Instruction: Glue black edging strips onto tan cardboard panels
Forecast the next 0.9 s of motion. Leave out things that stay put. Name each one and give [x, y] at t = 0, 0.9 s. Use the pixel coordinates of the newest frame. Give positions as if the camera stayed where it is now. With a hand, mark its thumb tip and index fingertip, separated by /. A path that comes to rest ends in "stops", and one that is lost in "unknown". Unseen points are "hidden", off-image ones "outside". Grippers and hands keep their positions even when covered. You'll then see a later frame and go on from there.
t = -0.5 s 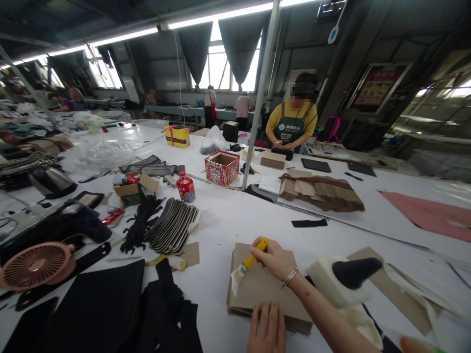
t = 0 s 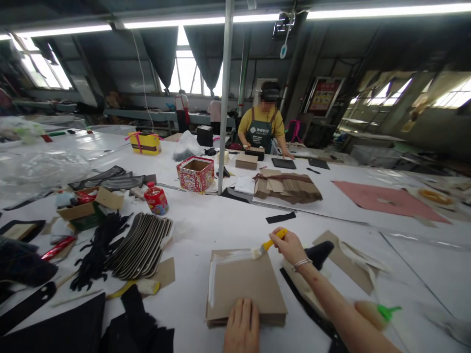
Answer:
yellow-handled glue brush: [269, 243] outside
left hand: [253, 322]/[256, 306] [252, 322]/[254, 317]
right hand: [269, 233]/[271, 239] outside

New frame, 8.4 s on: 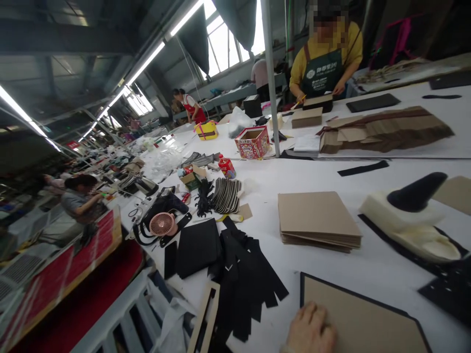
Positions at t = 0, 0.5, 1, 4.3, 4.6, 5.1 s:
yellow-handled glue brush: hidden hidden outside [402, 343] [387, 346] [401, 317]
tan cardboard panel: [361, 322] [358, 340] stops
black edging strip: hidden hidden hidden [280, 266] [326, 303] [357, 296]
left hand: outside/[334, 332] [246, 272]/[247, 279] [240, 256]/[239, 249] [266, 271]/[269, 262] [304, 298]/[314, 294] [250, 259]/[247, 249]

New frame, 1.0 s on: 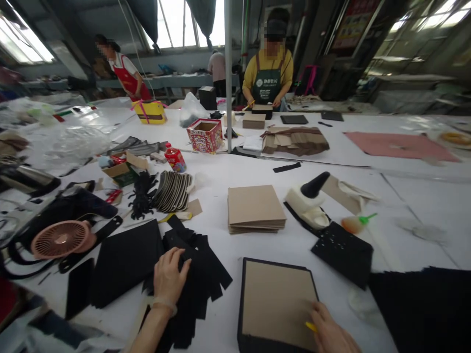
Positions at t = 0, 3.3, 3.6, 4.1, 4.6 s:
yellow-handled glue brush: [312, 327] [310, 297] [303, 305] [312, 279] [317, 282]
black edging strip: hidden [228, 262] [266, 285] [287, 271] [288, 280]
left hand: [187, 259]/[185, 252] [214, 271]/[218, 260] [249, 288]/[256, 280] [198, 259]/[195, 250] [297, 307]/[301, 301]
right hand: [322, 328]/[307, 321] [290, 292]/[286, 281] [274, 282]/[268, 280] [290, 277]/[299, 289] [287, 283]/[299, 290]

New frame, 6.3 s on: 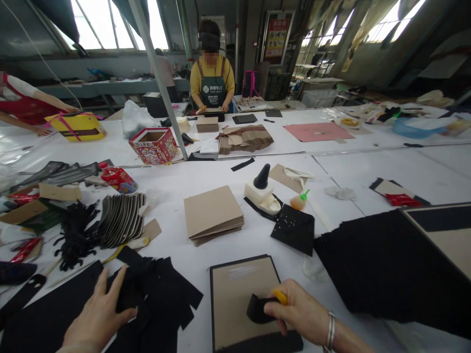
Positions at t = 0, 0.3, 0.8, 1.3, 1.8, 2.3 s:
yellow-handled glue brush: [283, 298] [281, 305] [278, 262] [276, 262] stops
black edging strip: [261, 309] [252, 322] [244, 275] [244, 272] stops
left hand: [136, 298]/[130, 266] [250, 333]/[250, 307] [227, 271]/[219, 281] [221, 268]/[217, 279] stops
right hand: [267, 310]/[281, 331] [267, 320]/[279, 337] [269, 264]/[275, 274] [268, 260]/[272, 271] stops

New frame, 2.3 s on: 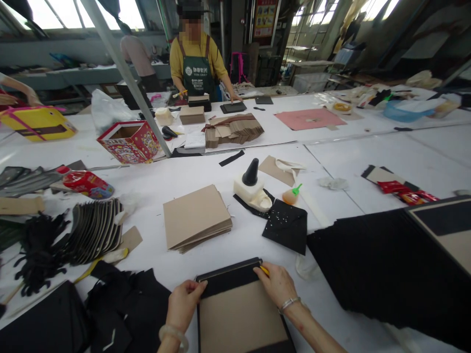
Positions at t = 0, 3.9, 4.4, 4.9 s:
yellow-handled glue brush: [265, 271] hidden [287, 203] [262, 198]
black edging strip: [230, 280] [455, 217] hidden hidden

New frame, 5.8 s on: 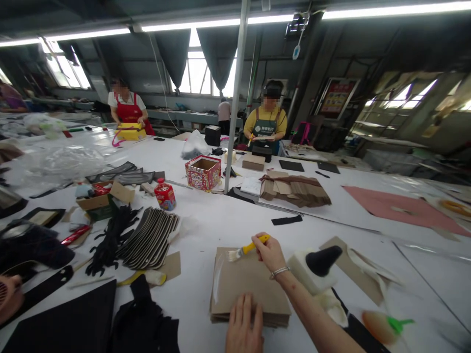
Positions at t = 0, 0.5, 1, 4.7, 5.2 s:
yellow-handled glue brush: [248, 247] [284, 279] [255, 270] outside outside
tan cardboard panel: [249, 280] [249, 280] [249, 280] outside outside
left hand: [265, 332]/[260, 306] [250, 313]/[259, 297] [259, 323]/[257, 299] unknown
right hand: [255, 235]/[255, 240] [285, 288]/[286, 295] [261, 258]/[259, 262] outside outside

